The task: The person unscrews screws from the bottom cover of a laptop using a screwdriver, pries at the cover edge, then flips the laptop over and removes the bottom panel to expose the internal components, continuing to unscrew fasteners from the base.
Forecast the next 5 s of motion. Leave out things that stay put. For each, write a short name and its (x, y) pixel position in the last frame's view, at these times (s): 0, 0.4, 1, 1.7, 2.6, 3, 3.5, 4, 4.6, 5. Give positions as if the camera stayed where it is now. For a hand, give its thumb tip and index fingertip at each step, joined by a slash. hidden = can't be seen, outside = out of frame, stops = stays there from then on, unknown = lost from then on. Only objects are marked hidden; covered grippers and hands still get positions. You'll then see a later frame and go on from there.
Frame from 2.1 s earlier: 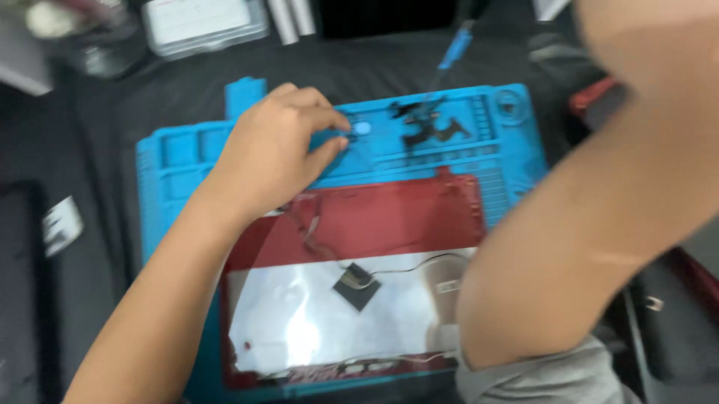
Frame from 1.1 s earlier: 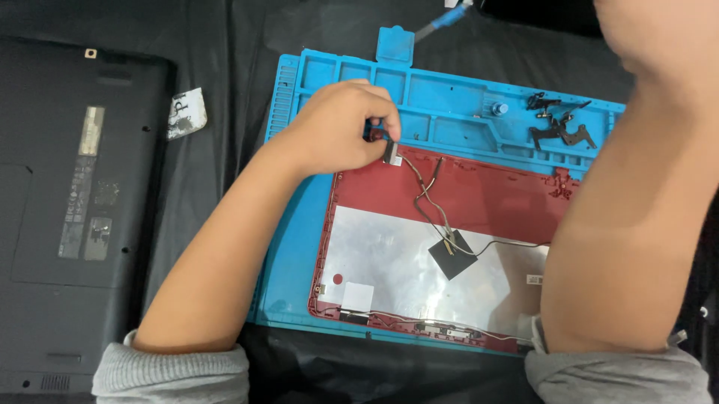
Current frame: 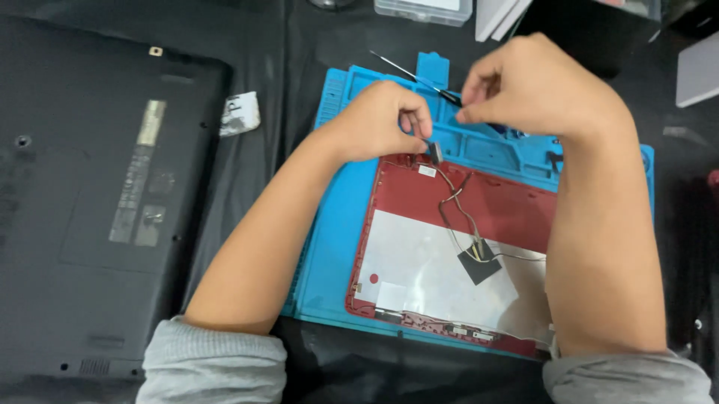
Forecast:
laptop cable bundle with black tape: (476, 247) (472, 245) (460, 241) (467, 245) (472, 247) (474, 247) (477, 250) stops
left hand: (423, 149)/(424, 136) (420, 147)/(420, 134) (402, 157)/(417, 138) (409, 156)/(421, 139) (408, 149)/(421, 131) (409, 151)/(419, 127) (393, 161)/(404, 130) (393, 165)/(404, 131) (392, 163)/(404, 134) (390, 160)/(406, 133)
right hand: (465, 122)/(473, 104) (441, 193)/(457, 180) (431, 163)/(436, 160) (434, 162)/(433, 160) (431, 169)/(434, 165) (421, 167)/(422, 135) (419, 174)/(432, 160) (418, 173)/(419, 158) (418, 171)/(414, 164) (420, 173)/(419, 168)

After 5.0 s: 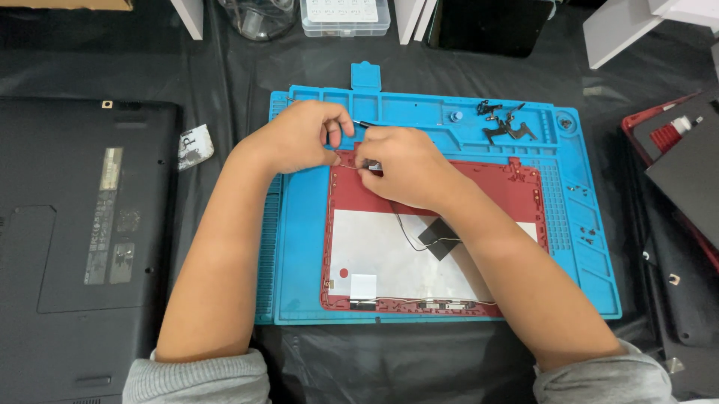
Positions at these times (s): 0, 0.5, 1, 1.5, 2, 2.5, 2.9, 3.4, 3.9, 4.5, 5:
left hand: (335, 166)/(346, 138) (334, 167)/(347, 138) (334, 167)/(347, 138) (325, 174)/(346, 138) (326, 182)/(344, 140) (325, 185)/(343, 140) (322, 187)/(344, 140) (319, 191)/(344, 140) (318, 190)/(345, 139) (318, 191)/(345, 137) (321, 186)/(339, 137)
right hand: (362, 174)/(360, 169) (356, 174)/(359, 170) (352, 167)/(352, 163) (343, 167)/(346, 161) (339, 171)/(342, 164) (340, 173)/(337, 167) (336, 177)/(334, 169) (334, 180)/(332, 175) (331, 183)/(330, 178) (336, 191)/(334, 186) (336, 187)/(336, 184)

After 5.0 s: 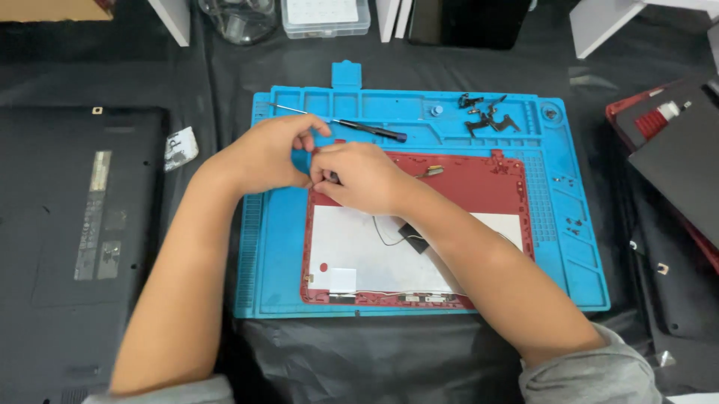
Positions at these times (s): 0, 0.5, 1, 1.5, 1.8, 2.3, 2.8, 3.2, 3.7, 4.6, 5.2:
laptop cable bundle with black tape: (409, 237) (406, 233) (407, 233) (407, 233) (414, 233) (419, 229) (418, 227) (418, 227) (421, 230) (433, 213) (433, 210)
left hand: (308, 186)/(325, 137) (319, 232)/(311, 199) (319, 233)/(313, 205) (318, 235)/(312, 206) (314, 240)/(312, 214) (316, 243)/(316, 219) (314, 244)/(317, 223) (312, 248)/(316, 227) (312, 252)/(316, 231) (312, 259)/(316, 237) (310, 263)/(312, 239)
right hand: (323, 188)/(322, 184) (317, 191)/(312, 185) (315, 194)/(314, 188) (314, 199)/(313, 196) (320, 200)/(317, 196) (327, 203)/(326, 200) (329, 206)/(327, 204) (334, 216)/(330, 206) (339, 210)/(332, 206) (327, 222)/(327, 221) (330, 232)/(330, 229)

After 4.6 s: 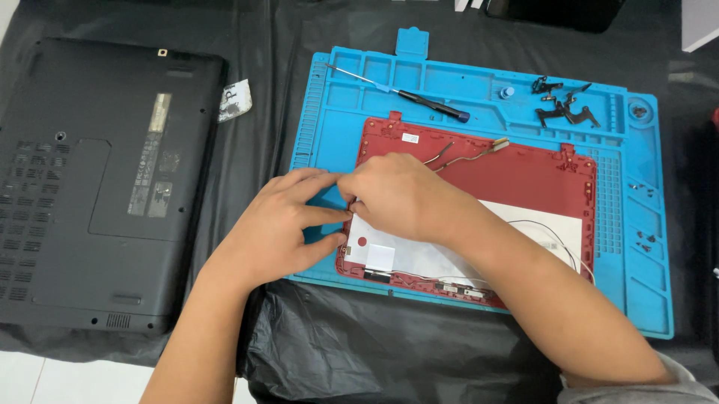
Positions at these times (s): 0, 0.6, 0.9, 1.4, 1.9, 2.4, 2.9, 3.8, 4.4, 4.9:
laptop cable bundle with black tape: (477, 213) (478, 211) (478, 209) (478, 209) (476, 206) (474, 205) (471, 203) (460, 206) (455, 206) (442, 192)
left hand: (338, 243)/(346, 220) (336, 247)/(341, 222) (336, 249)/(342, 224) (337, 237)/(334, 220) (338, 248)/(332, 224) (337, 252)/(334, 221) (334, 260)/(335, 221) (332, 269)/(333, 223) stops
right hand: (359, 205)/(359, 204) (361, 217)/(361, 214) (362, 219)/(361, 215) (367, 229)/(361, 223) (360, 228)/(359, 224) (360, 237)/(365, 233) (354, 245)/(353, 244) (355, 253)/(350, 246) (359, 262)/(358, 262) (361, 252)/(364, 252)

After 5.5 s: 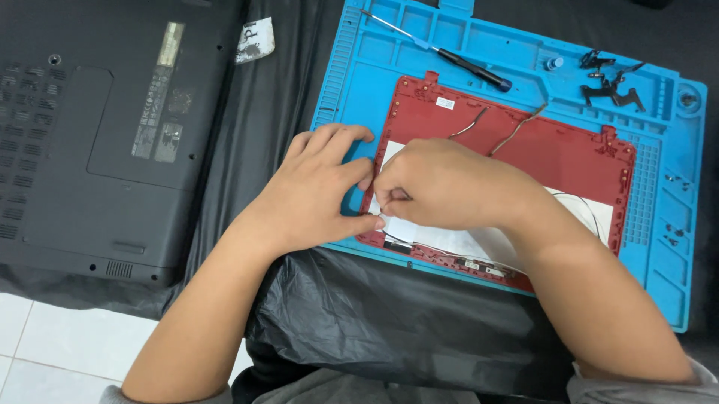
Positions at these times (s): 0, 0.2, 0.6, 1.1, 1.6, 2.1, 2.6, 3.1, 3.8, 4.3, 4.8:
laptop cable bundle with black tape: (492, 157) (494, 161) (510, 151) (500, 186) (498, 193) (497, 195) (496, 194) (496, 194) (501, 189) (505, 184) (513, 202)
left hand: (374, 225)/(355, 190) (385, 224)/(374, 199) (403, 224)/(397, 217) (407, 222)/(395, 218) (419, 219)/(410, 213) (407, 248)/(414, 217) (393, 257)/(402, 257) (389, 266)/(398, 262) (406, 273)/(418, 261) (415, 284)/(445, 268) (421, 253)/(454, 235)
right hand: (394, 208)/(399, 209) (405, 219)/(406, 219) (431, 217)/(425, 201) (443, 244)/(433, 237) (414, 246)/(431, 247) (418, 245)/(433, 246) (418, 250)/(431, 252) (431, 252)/(440, 249) (441, 248)/(443, 243) (446, 226)/(452, 226) (478, 215)/(488, 205)

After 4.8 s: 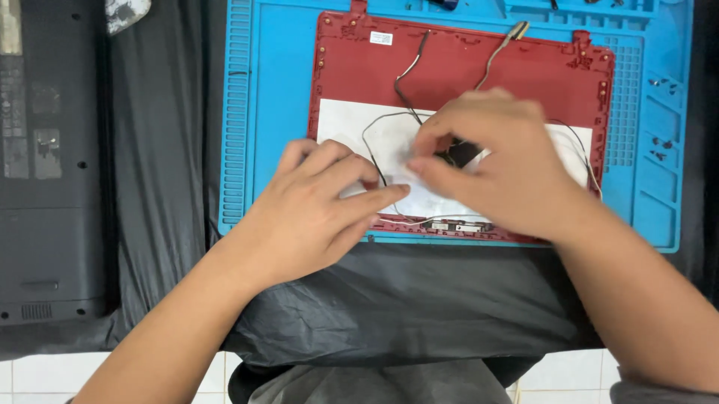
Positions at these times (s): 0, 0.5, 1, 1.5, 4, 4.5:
red laptop lid with silver foil: (460, 129) (460, 129) (446, 132) (454, 161) outside hidden
laptop cable bundle with black tape: (458, 148) (458, 148) (458, 148) (478, 161) hidden hidden
left hand: (370, 219)/(400, 193) (349, 181)/(353, 136) (304, 143)/(300, 98) (351, 174)/(364, 137) (484, 141)/(491, 58) (123, 295)/(58, 248)
right hand: (421, 166)/(429, 152) (630, 106)/(637, 93) (601, 155)/(632, 130) (611, 142)/(647, 121) outside (520, 216)/(503, 178)

